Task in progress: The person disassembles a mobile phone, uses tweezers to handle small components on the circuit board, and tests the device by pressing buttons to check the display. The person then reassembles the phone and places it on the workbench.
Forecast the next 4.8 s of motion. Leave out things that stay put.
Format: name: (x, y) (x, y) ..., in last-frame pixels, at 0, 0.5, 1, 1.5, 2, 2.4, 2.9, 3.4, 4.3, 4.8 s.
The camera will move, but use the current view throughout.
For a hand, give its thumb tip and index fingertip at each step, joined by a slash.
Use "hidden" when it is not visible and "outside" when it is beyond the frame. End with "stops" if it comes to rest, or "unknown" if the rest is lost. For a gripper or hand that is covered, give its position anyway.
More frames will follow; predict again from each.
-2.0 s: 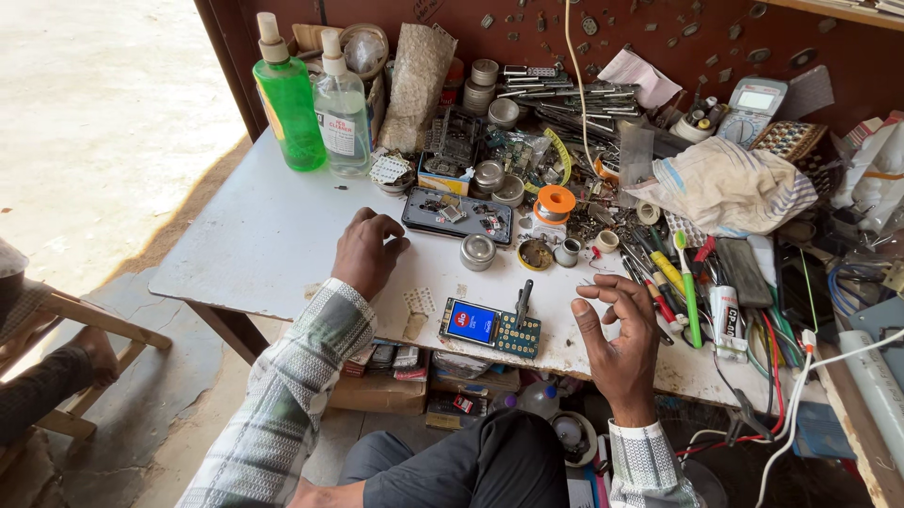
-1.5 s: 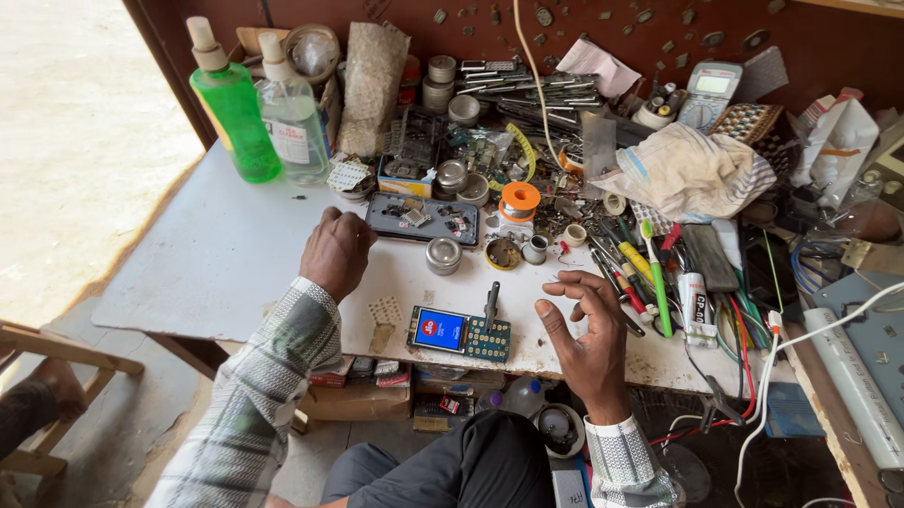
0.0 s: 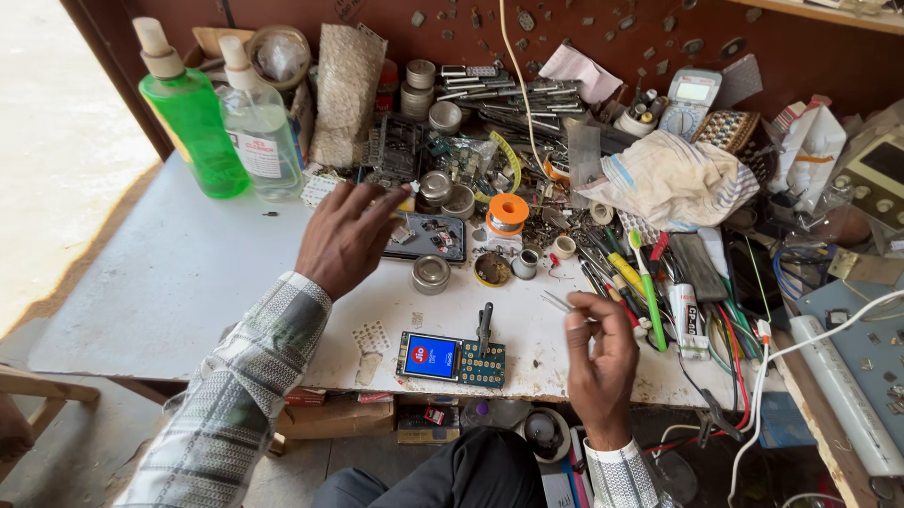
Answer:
metal tweezers: (568, 308) (584, 323) (588, 277) (474, 168) (465, 191) (460, 195) (462, 187) (475, 223) (477, 235) (487, 218)
left hand: (398, 220)/(402, 187) (326, 198)/(314, 193) (330, 209)/(340, 187) (339, 228)/(363, 201) (344, 225)/(370, 201) (344, 226)/(370, 201) (350, 228)/(376, 208) (374, 226)/(420, 211) (419, 239)/(438, 231) (414, 220)/(441, 195)
right hand: (574, 314)/(575, 298) (598, 329)/(610, 303) (600, 267)/(605, 258) (461, 182)/(457, 181) (448, 207)/(463, 191) (445, 210)/(457, 194) (441, 204)/(452, 190) (457, 230)/(467, 219) (461, 242)/(468, 230) (466, 223)/(477, 220)

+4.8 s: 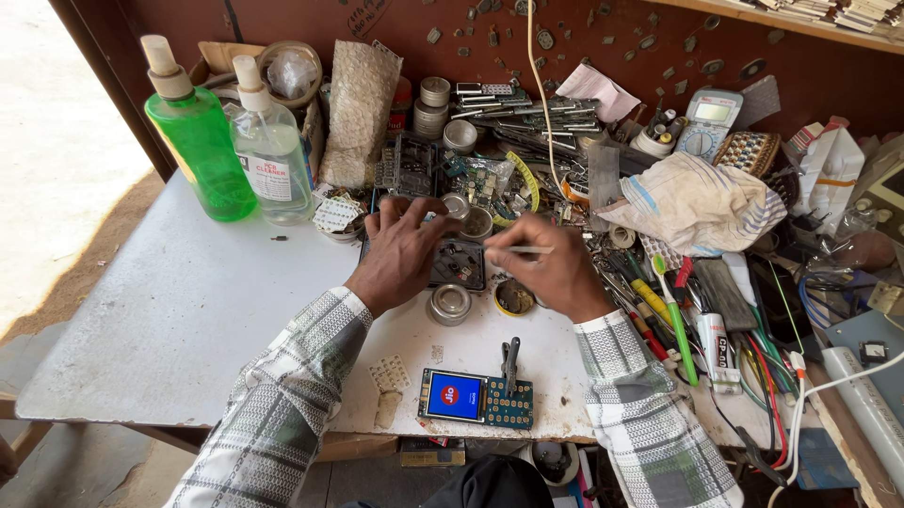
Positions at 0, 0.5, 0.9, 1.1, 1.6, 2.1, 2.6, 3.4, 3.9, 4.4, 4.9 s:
metal tweezers: (514, 250) (518, 219) (497, 240) (506, 229) (507, 232) (504, 230) (500, 229) (489, 238) (499, 229) (493, 247) (514, 250)
left hand: (434, 250)/(463, 223) (448, 236)/(447, 230) (452, 237)/(455, 233) (454, 240)/(464, 236) (454, 237)/(463, 228) (451, 237)/(457, 229) (452, 241)/(455, 238) (443, 242)/(447, 241) (453, 238)/(455, 246) (447, 235)/(451, 238) (453, 254)/(458, 243)
right hand: (491, 255)/(503, 251) (517, 219)/(516, 218) (473, 245)/(476, 233) (476, 240)/(477, 240) (471, 240)/(470, 232) (467, 242)/(468, 224) (466, 243)/(463, 231) (460, 251)/(457, 236) (464, 254)/(463, 241) (462, 250)/(473, 244) (489, 269)/(494, 260)

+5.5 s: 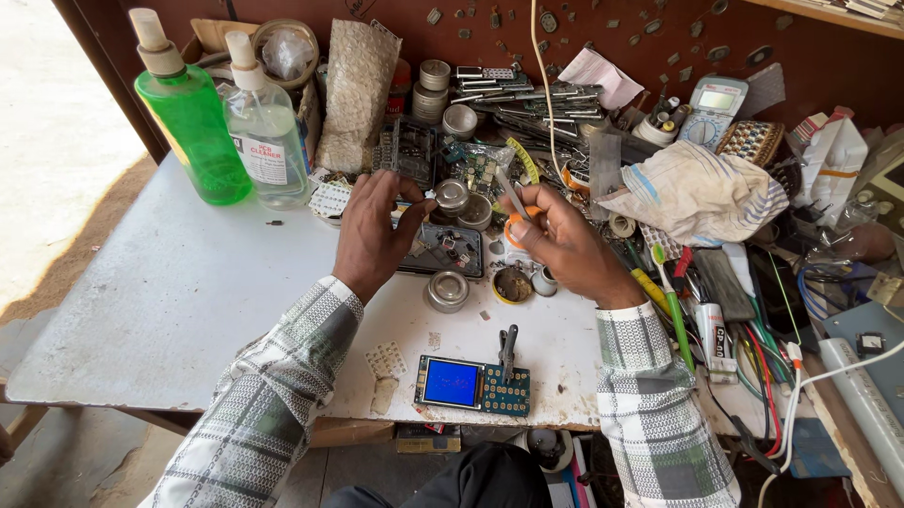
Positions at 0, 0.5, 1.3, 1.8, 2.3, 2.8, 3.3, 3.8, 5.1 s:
metal tweezers: (517, 203) (509, 215) (508, 254) (520, 221) (509, 229) (492, 224) (466, 233) (465, 233) (463, 255)
tiny brown metal component: hidden hidden hidden (473, 242) (483, 315) stops
left hand: (426, 205)/(410, 196) (400, 224)/(434, 215) (453, 269)/(468, 256) (434, 253)/(463, 221) (388, 221)/(427, 188) (359, 208)/(399, 170) (347, 207)/(382, 172) (346, 210)/(380, 180) (382, 252)/(417, 250)
right hand: (509, 222)/(500, 206) (494, 226)/(504, 216) (497, 265)/(507, 256) (510, 227)/(516, 219) (495, 239)/(501, 228) (483, 232)/(489, 222) (455, 244)/(458, 232) (457, 239)/(463, 233) (451, 266)/(459, 254)

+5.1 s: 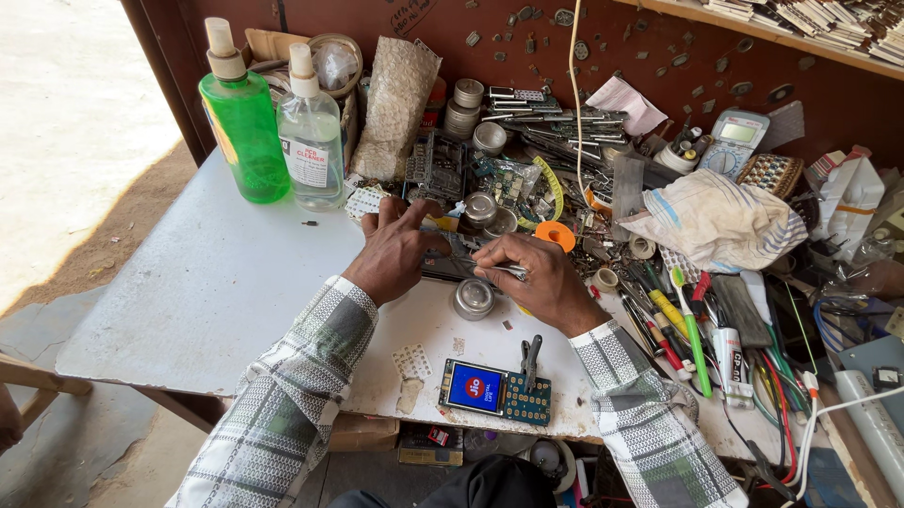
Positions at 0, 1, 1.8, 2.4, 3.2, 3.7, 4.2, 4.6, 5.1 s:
metal tweezers: (492, 267) (548, 261) (485, 247) (477, 260) (516, 234) (539, 233) (553, 231) (565, 283) (539, 282)
dark blue smartphone with small parts on its back: (445, 258) (445, 258) (445, 258) (445, 258) (451, 255) (461, 248) (464, 243) (450, 243) (443, 249)
left hand: (412, 259)/(445, 260) (426, 234)/(439, 229) (411, 233)/(415, 228) (412, 233)/(413, 229) (404, 270)/(416, 237) (413, 257)/(426, 220) (406, 248)/(425, 218) (407, 243)/(424, 219) (401, 242)/(423, 218)
right hand: (479, 277)/(488, 266) (532, 272)/(536, 267) (474, 255)/(483, 245) (466, 270)/(473, 261) (507, 240)/(518, 233) (529, 238)/(541, 233) (541, 238)/(555, 231) (550, 289)/(564, 286) (526, 288)/(539, 278)

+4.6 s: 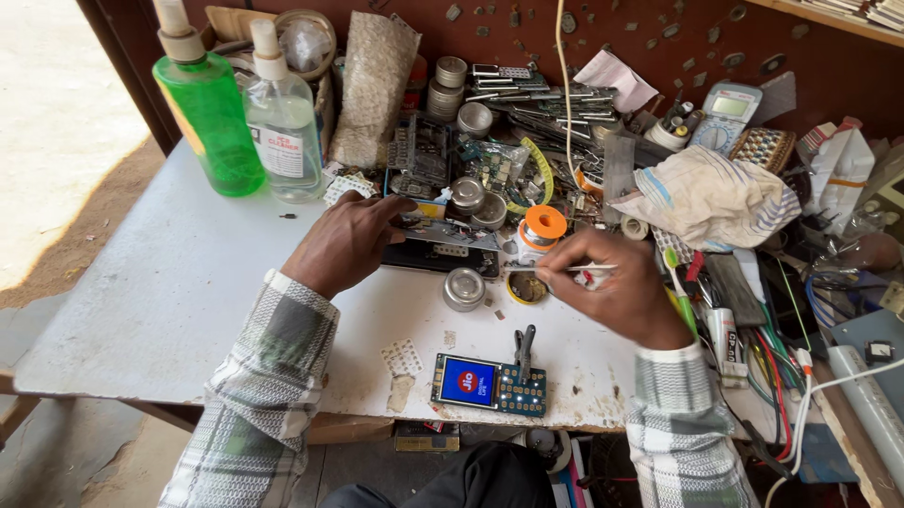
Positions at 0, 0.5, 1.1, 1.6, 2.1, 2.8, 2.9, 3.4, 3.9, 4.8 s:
metal tweezers: (559, 268) (531, 268) (530, 267) (526, 267) (548, 254) (560, 228) (569, 229) (558, 255) (543, 257) (557, 256)
right hand: (544, 275)/(558, 271) (518, 274)/(531, 264) (519, 274)/(533, 265) (515, 276)/(526, 265) (537, 259)/(547, 253) (550, 232)/(564, 226) (560, 230)/(573, 223) (544, 260)/(555, 256) (530, 263)/(542, 255) (542, 259)/(556, 256)

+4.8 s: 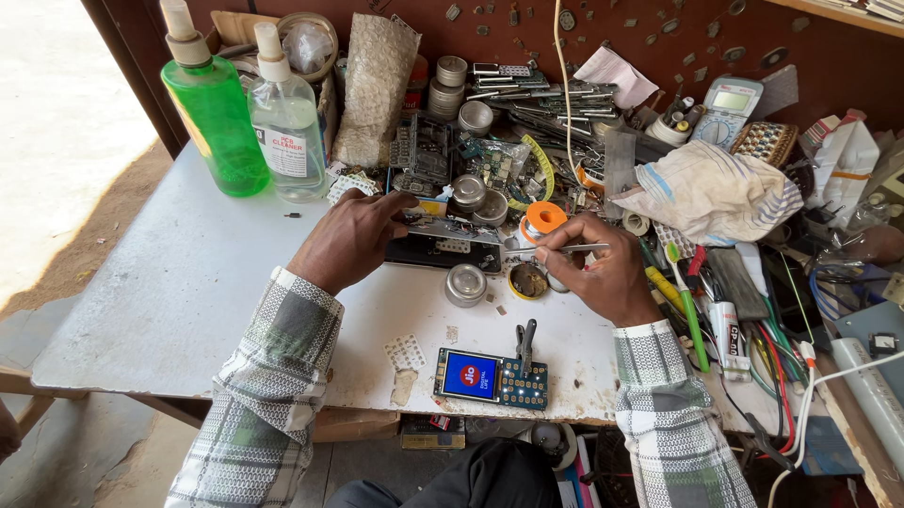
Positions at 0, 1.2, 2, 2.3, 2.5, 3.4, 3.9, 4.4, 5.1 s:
metal tweezers: (557, 250) (544, 242) (532, 241) (524, 239) (510, 239) (548, 214) (652, 309) (629, 354) (647, 359)
left hand: (391, 227)/(411, 200) (402, 238)/(396, 198) (400, 257)/(403, 204) (403, 256)/(403, 203) (403, 256)/(403, 203) (409, 206)/(402, 178) (378, 178)/(374, 162) (361, 170)/(362, 162) (335, 183)/(360, 143)
right hand: (541, 253)/(555, 250) (528, 246)/(540, 242) (515, 243)/(526, 237) (508, 240)/(522, 238) (493, 240)/(506, 237) (532, 216)/(546, 205) (679, 313)/(697, 315) (634, 353)/(656, 336) (646, 359)/(673, 333)

